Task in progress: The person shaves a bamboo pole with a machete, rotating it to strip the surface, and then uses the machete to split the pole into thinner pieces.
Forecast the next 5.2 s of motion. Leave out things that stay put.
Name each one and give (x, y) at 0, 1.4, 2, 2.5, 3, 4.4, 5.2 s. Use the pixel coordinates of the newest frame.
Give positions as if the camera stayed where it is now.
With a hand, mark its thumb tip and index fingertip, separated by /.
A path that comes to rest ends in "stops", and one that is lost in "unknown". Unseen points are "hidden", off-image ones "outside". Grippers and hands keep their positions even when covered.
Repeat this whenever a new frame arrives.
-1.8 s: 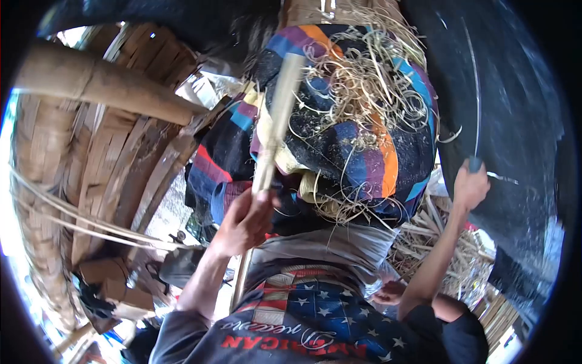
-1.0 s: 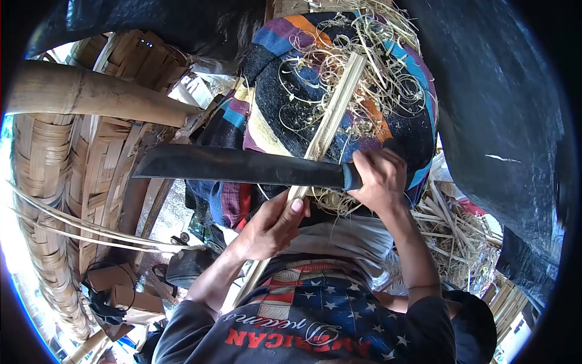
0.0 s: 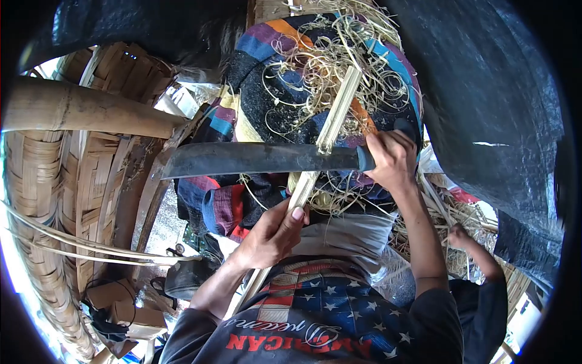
machete: (286, 157) (317, 124) (347, 147) (351, 133) (359, 122) (374, 110) (406, 83)
split bamboo strip: (306, 185) (248, 169) (243, 179) (242, 181) (248, 179) (253, 181) (269, 187)
left hand: (299, 208)/(306, 224) (250, 189)/(261, 199) (249, 179)/(258, 193) (247, 177)/(257, 191) (252, 175)/(262, 192) (258, 190)/(267, 203) (272, 201)/(277, 213)
right hand: (360, 150)/(371, 142) (393, 168)/(402, 160) (420, 177)/(424, 167) (420, 165)/(427, 159) (422, 165)/(429, 154) (433, 164)/(438, 147) (435, 154)/(447, 140)

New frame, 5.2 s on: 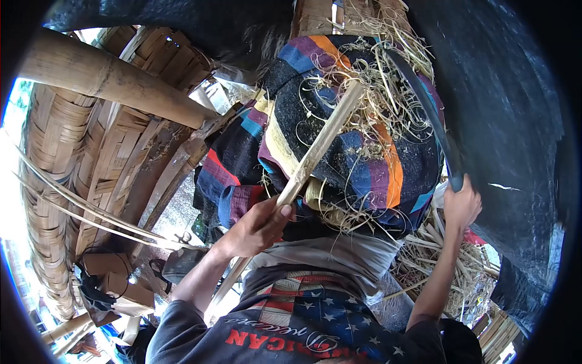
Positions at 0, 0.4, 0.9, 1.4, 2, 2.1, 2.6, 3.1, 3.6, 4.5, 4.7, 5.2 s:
machete: (432, 116) (303, 148) (307, 153) (383, 86) (309, 152) (336, 110) (302, 140) (309, 161) (425, 85) (316, 163) (323, 160) (405, 116)
split bamboo strip: (289, 193) (304, 180) (313, 184) (306, 175) (320, 189) (315, 191) (315, 181) (321, 188) (296, 183) (321, 184) (326, 187) (296, 214)
left hand: (289, 206)/(291, 219) (310, 197)/(312, 209) (310, 207)/(304, 206) (304, 203)/(304, 205) (317, 212)/(315, 213) (311, 216)/(311, 217) (312, 204)/(315, 220) (319, 213)/(319, 224) (288, 213)/(296, 226) (321, 215)/(320, 226) (324, 215)/(324, 228) (286, 241)/(291, 254)
right hand: (449, 189)/(462, 177) (376, 195)/(386, 189) (377, 168)/(391, 157) (410, 163)/(421, 157) (383, 160)/(397, 159) (406, 148)/(416, 146) (375, 183)/(383, 176) (378, 161)/(396, 165) (434, 149)/(444, 148) (388, 169)/(401, 169) (403, 167)/(412, 168) (442, 165)/(452, 151)

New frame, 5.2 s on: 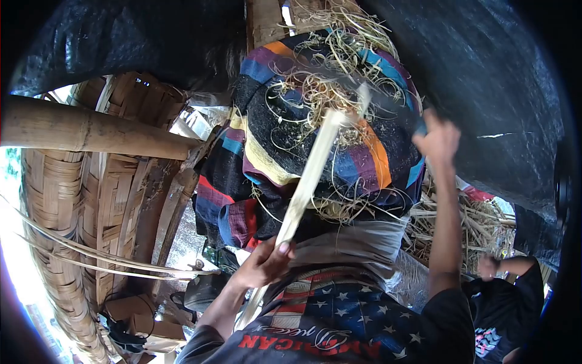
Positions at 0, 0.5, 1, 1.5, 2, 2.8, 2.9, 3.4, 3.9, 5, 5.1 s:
machete: (373, 96) (306, 99) (293, 172) (392, 64) (368, 106) (376, 98) (376, 99) (363, 142) (337, 107) (281, 188) (288, 182)
split bamboo strip: (294, 217) (288, 195) (304, 201) (279, 190) (289, 164) (274, 210) (274, 210) (269, 251) (269, 209) (307, 156) (308, 156)
left hand: (285, 244)/(293, 255) (284, 222)/(295, 232) (297, 234)/(301, 245) (275, 209)/(289, 218) (287, 159)/(285, 150) (200, 245)/(205, 258) (212, 265)/(216, 270) (252, 306)/(247, 290) (243, 286)/(245, 290) (289, 211)/(303, 206) (289, 208)/(304, 205)
right hand: (422, 132)/(428, 115) (375, 154)/(386, 148) (369, 150)/(379, 148) (427, 132)/(432, 133) (392, 173)/(399, 175) (380, 181)/(385, 189) (374, 179)/(380, 189) (353, 186)/(361, 196) (354, 194)/(365, 193) (345, 165)/(359, 158) (350, 159)/(365, 154)

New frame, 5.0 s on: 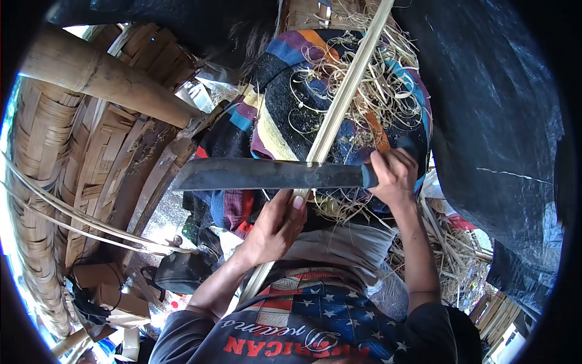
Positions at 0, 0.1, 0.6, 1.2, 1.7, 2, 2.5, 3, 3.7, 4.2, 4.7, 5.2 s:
machete: (291, 175) (299, 170) (352, 138) (305, 150) (305, 146) (329, 144) (284, 145) (361, 84) (310, 129) (282, 183) (340, 40) (329, 38)
split bamboo strip: (321, 148) (322, 148) (320, 154) (332, 135) (306, 154) (306, 164) (301, 140) (304, 160) (307, 147) (300, 141) (286, 147) (285, 138)
left hand: (302, 199)/(314, 197) (303, 196)/(316, 196) (288, 207)/(303, 211) (285, 236)/(298, 239) (265, 240)/(279, 245) (256, 247)/(272, 250) (263, 243)/(277, 243) (259, 251)/(272, 253) (254, 263)/(265, 266) (249, 252)/(261, 253) (242, 261)/(255, 263) (241, 265)/(255, 263)
right hand: (360, 165)/(376, 161) (366, 160)/(382, 158) (412, 147)/(422, 142) (379, 158)/(384, 136) (371, 139)/(374, 117) (390, 127)/(396, 116) (362, 146)/(364, 131) (415, 113)/(418, 101) (394, 122)/(398, 119) (351, 150)/(355, 147) (389, 81)/(395, 71) (394, 69)/(393, 62)

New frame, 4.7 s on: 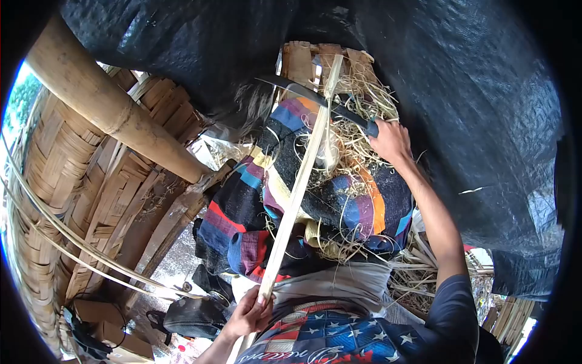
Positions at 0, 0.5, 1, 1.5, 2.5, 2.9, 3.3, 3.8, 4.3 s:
machete: (332, 106) (324, 107) (341, 105) (321, 99) (381, 85) (383, 72) (306, 173) (276, 230) (289, 219)
split bamboo strip: (295, 200) (293, 192) (295, 214) (285, 205) (309, 207) (292, 194) (300, 187) (302, 195) (311, 196)
left hand: (262, 295)/(274, 297) (263, 297)/(274, 296) (271, 305)/(282, 303) (263, 310)/(273, 307) (269, 316)/(282, 313) (263, 304)/(274, 300) (270, 281)/(273, 291) (286, 259)/(294, 258) (294, 256)/(298, 254)
right hand: (373, 138)/(377, 127) (376, 127)/(375, 122) (385, 118)/(387, 107) (372, 126)/(376, 126) (392, 96)/(394, 91) (396, 116)/(401, 123) (365, 192)/(366, 183) (338, 231)/(337, 215) (348, 200)/(352, 198)

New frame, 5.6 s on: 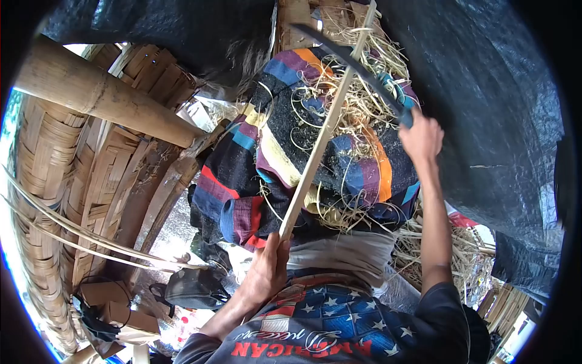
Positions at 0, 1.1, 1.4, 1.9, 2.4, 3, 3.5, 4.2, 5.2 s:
machete: (364, 73) (284, 197) (322, 126) (331, 117) (310, 117) (288, 199) (319, 72) (418, 33) (336, 114)
split bamboo strip: (314, 162) (316, 157) (313, 153) (327, 161) (314, 150) (323, 137) (303, 141) (325, 169) (331, 159)
left hand: (285, 248)/(282, 239) (285, 240)/(286, 234) (280, 244)/(279, 236) (285, 252)/(290, 253) (281, 249)/(285, 255) (281, 252)/(289, 256) (273, 245)/(283, 250) (283, 271)/(293, 273) (278, 269)/(281, 271)
right hand: (407, 122)/(411, 112) (352, 178)/(357, 178) (393, 135)/(395, 128) (399, 131)/(403, 118) (375, 157)/(379, 142) (366, 178)/(370, 182) (388, 111)/(393, 110) (439, 64)/(447, 63) (401, 126)/(407, 116)

